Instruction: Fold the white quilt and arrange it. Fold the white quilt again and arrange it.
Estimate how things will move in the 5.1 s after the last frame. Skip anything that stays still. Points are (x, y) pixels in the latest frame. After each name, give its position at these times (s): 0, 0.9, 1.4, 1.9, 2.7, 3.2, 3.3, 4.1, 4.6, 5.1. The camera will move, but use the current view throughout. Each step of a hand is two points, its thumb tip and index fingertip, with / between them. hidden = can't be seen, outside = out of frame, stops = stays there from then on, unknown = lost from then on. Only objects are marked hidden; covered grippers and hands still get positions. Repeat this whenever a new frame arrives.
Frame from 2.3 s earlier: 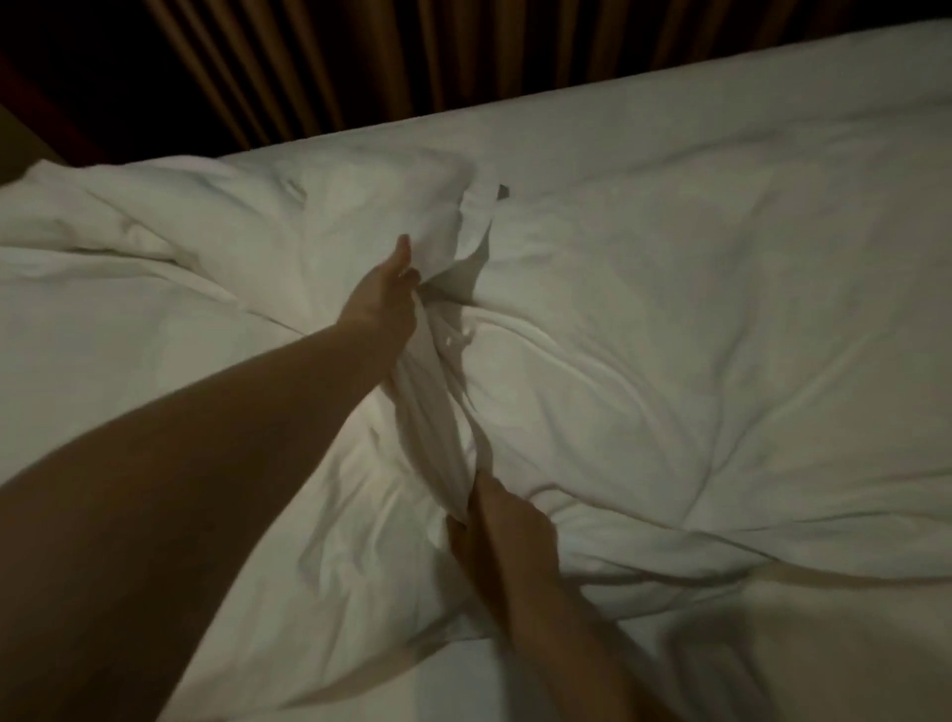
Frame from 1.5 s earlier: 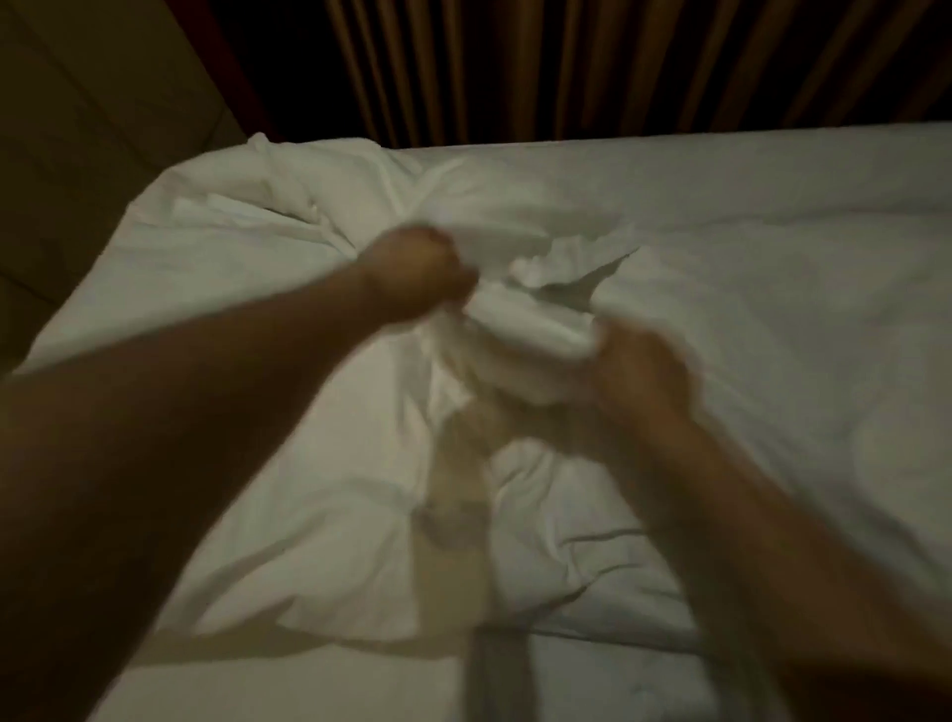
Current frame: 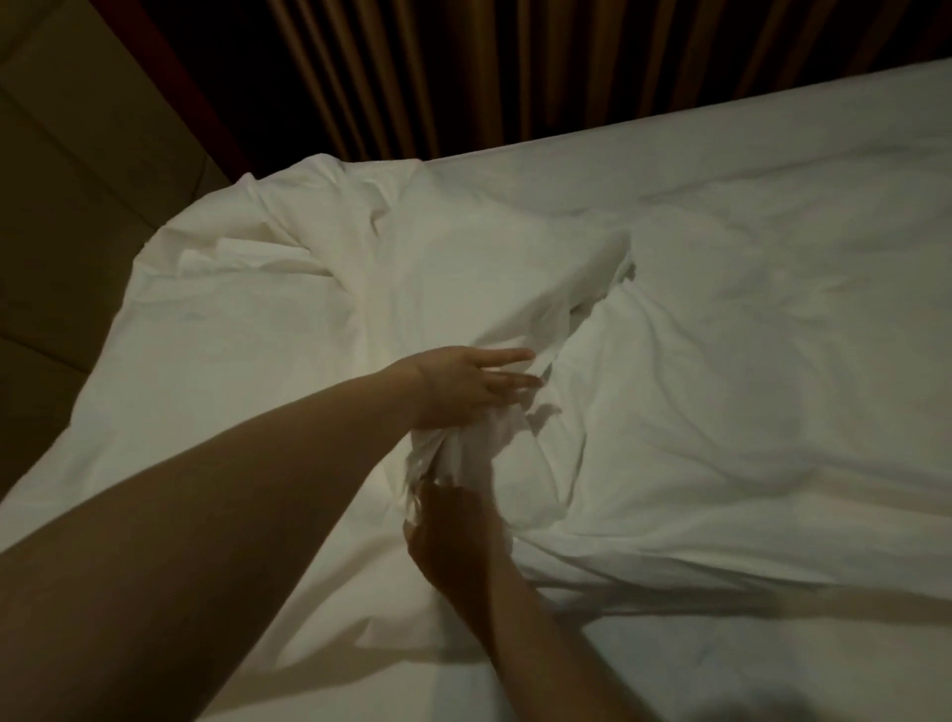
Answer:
white quilt: (654, 417) (558, 422) (555, 441) (451, 422) (359, 431) (347, 475) (305, 477) (235, 490) (214, 419) (167, 404)
left hand: (435, 377)/(453, 371) (290, 356)/(324, 317) unknown
right hand: (422, 489)/(427, 491) (393, 509)/(390, 488) (411, 572)/(402, 536) (353, 347)/(339, 318) (329, 518)/(331, 508) (215, 618)/(197, 597) (175, 615)/(164, 587) (141, 352)/(79, 332) (158, 342)/(92, 319) (3, 223)/outside

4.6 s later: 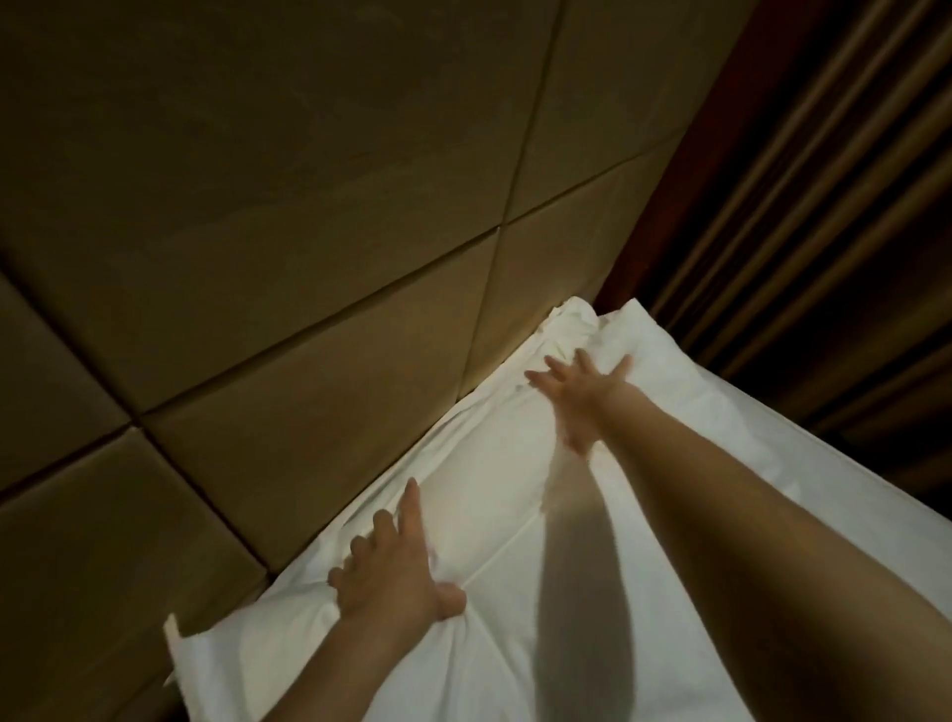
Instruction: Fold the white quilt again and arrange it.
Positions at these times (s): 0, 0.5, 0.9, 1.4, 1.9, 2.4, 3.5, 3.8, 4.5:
white quilt: (595, 595) (578, 545) (543, 570) (559, 565) (624, 518) outside outside outside outside
left hand: (459, 587)/(407, 474) (384, 497)/(356, 481) (406, 555)/(349, 524) (410, 576)/(352, 543) (434, 610)/(392, 585) (578, 667)/(533, 631) outside outside outside
right hand: (562, 437)/(529, 367) (572, 273)/(564, 255) (504, 390)/(497, 382) (446, 516)/(428, 468) (468, 526)/(460, 489) (642, 571)/(627, 547) outside outside outside

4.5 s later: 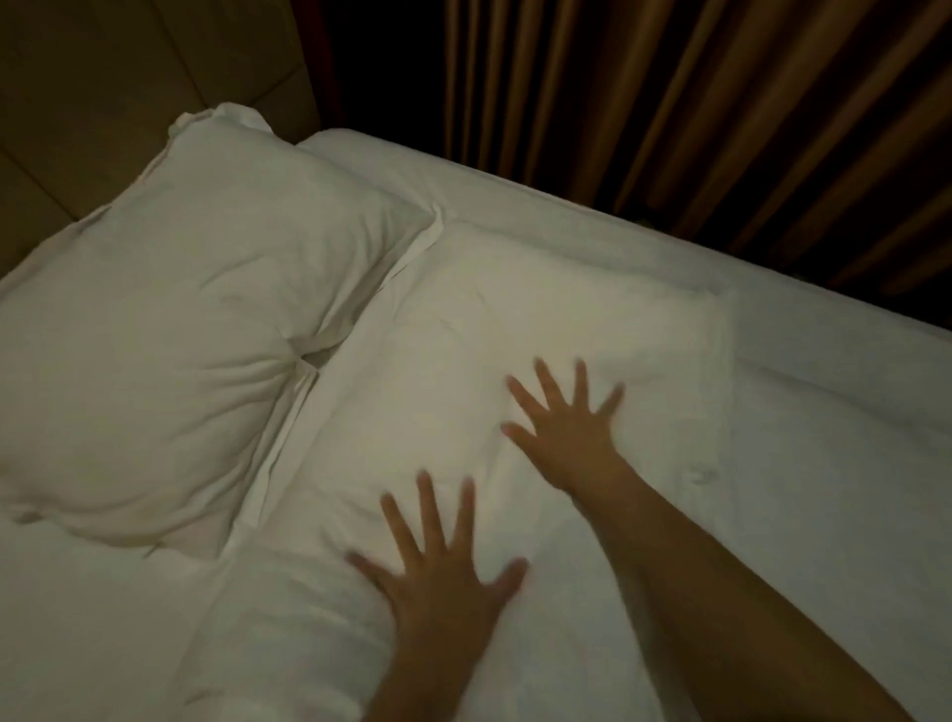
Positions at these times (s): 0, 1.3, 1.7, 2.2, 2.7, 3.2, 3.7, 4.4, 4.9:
white quilt: (580, 521) (568, 499) (557, 533) (565, 538) (635, 572) (710, 645) outside (739, 647) (669, 539)
left hand: (528, 550)/(464, 482) (594, 544)/(565, 498) (488, 525)/(430, 472) (378, 595)/(275, 568) (379, 706)/(244, 720) (486, 698)/(427, 624) outside/(521, 664) (527, 625)/(482, 561) (502, 443)/(477, 385)
right hand: (495, 420)/(503, 371) (433, 377)/(443, 318) (466, 427)/(471, 386) (475, 499)/(509, 445) (488, 586)/(528, 536) (564, 710)/(602, 633) outside (594, 617)/(620, 580) (589, 429)/(613, 404)

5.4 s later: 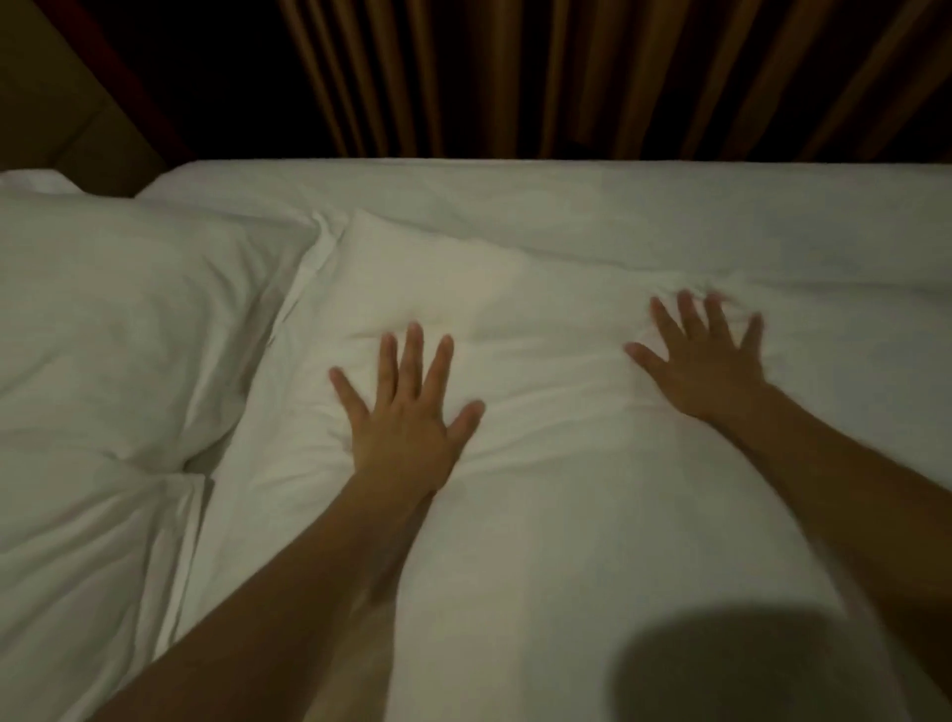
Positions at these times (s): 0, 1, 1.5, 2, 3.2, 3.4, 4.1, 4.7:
white quilt: (669, 521) (876, 719) outside hidden outside outside outside outside
left hand: (475, 394)/(438, 330) (604, 529)/(555, 453) outside unknown
right hand: (636, 341)/(664, 298) (681, 566)/(686, 482) outside unknown

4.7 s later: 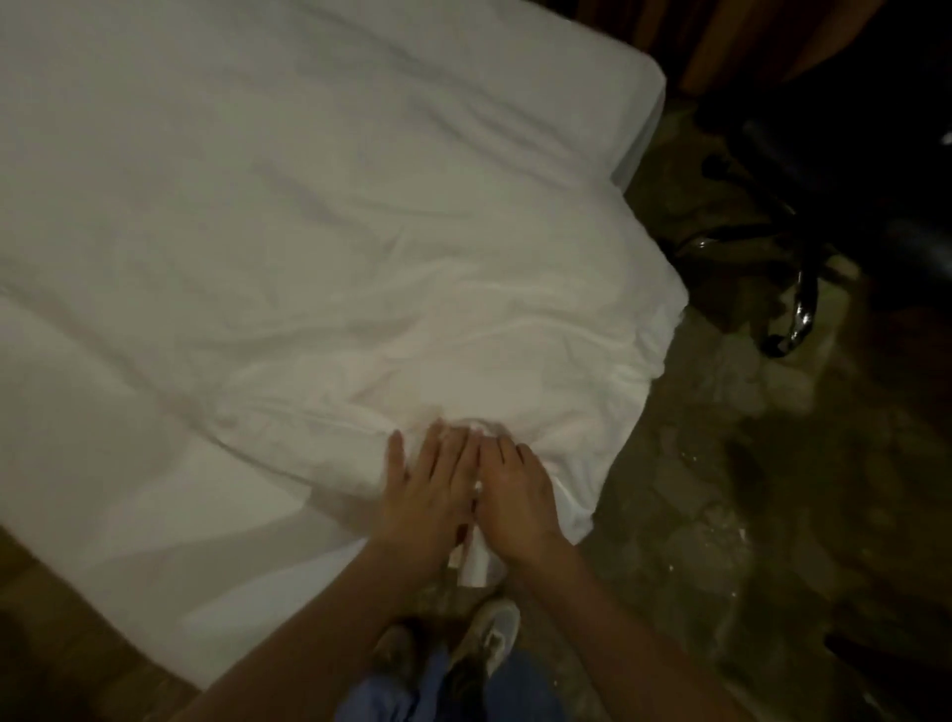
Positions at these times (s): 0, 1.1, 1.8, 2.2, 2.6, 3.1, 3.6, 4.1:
white quilt: (297, 223) outside outside outside outside outside outside outside
left hand: (446, 546)/(455, 448) (496, 188)/(429, 5) (372, 180)/(344, 48) (164, 23)/outside outside outside outside outside
right hand: (471, 513)/(473, 461) (473, 127)/(456, 99) (448, 120)/(407, 59) outside outside outside outside outside

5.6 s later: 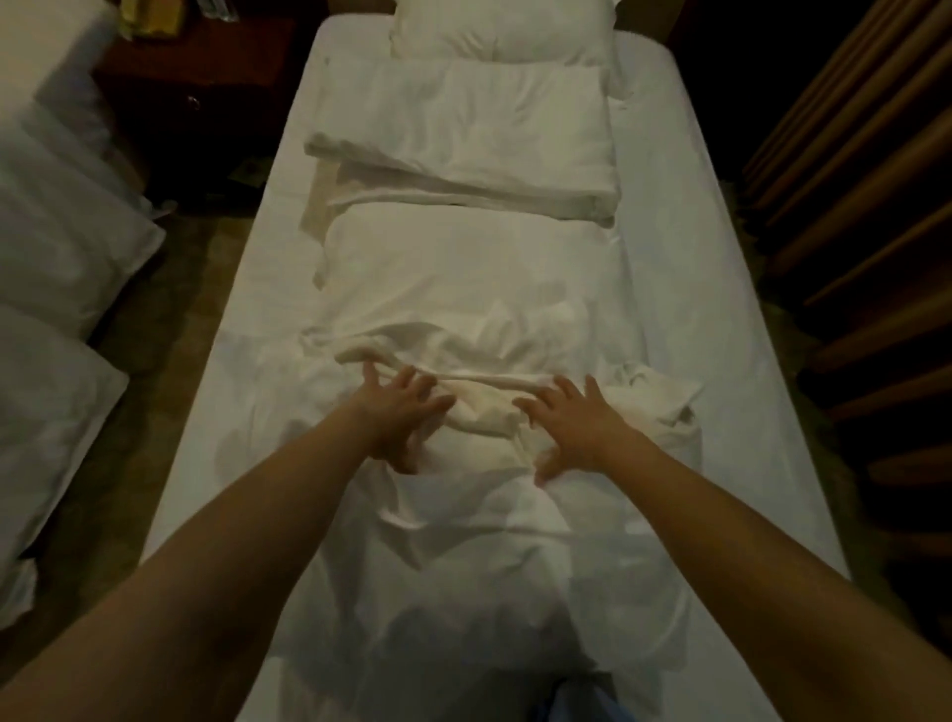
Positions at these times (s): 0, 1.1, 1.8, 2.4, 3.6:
white quilt: (476, 372) (477, 338) (467, 324) (470, 311) (471, 307)
left hand: (421, 468)/(449, 393) (407, 351)/(402, 347) (391, 328)/(378, 280) (391, 379)/(382, 328) (427, 324)/(413, 291)
right hand: (538, 480)/(517, 399) (584, 450)/(583, 391) (580, 350)/(574, 301) (561, 406)/(550, 352) (504, 323)/(511, 298)

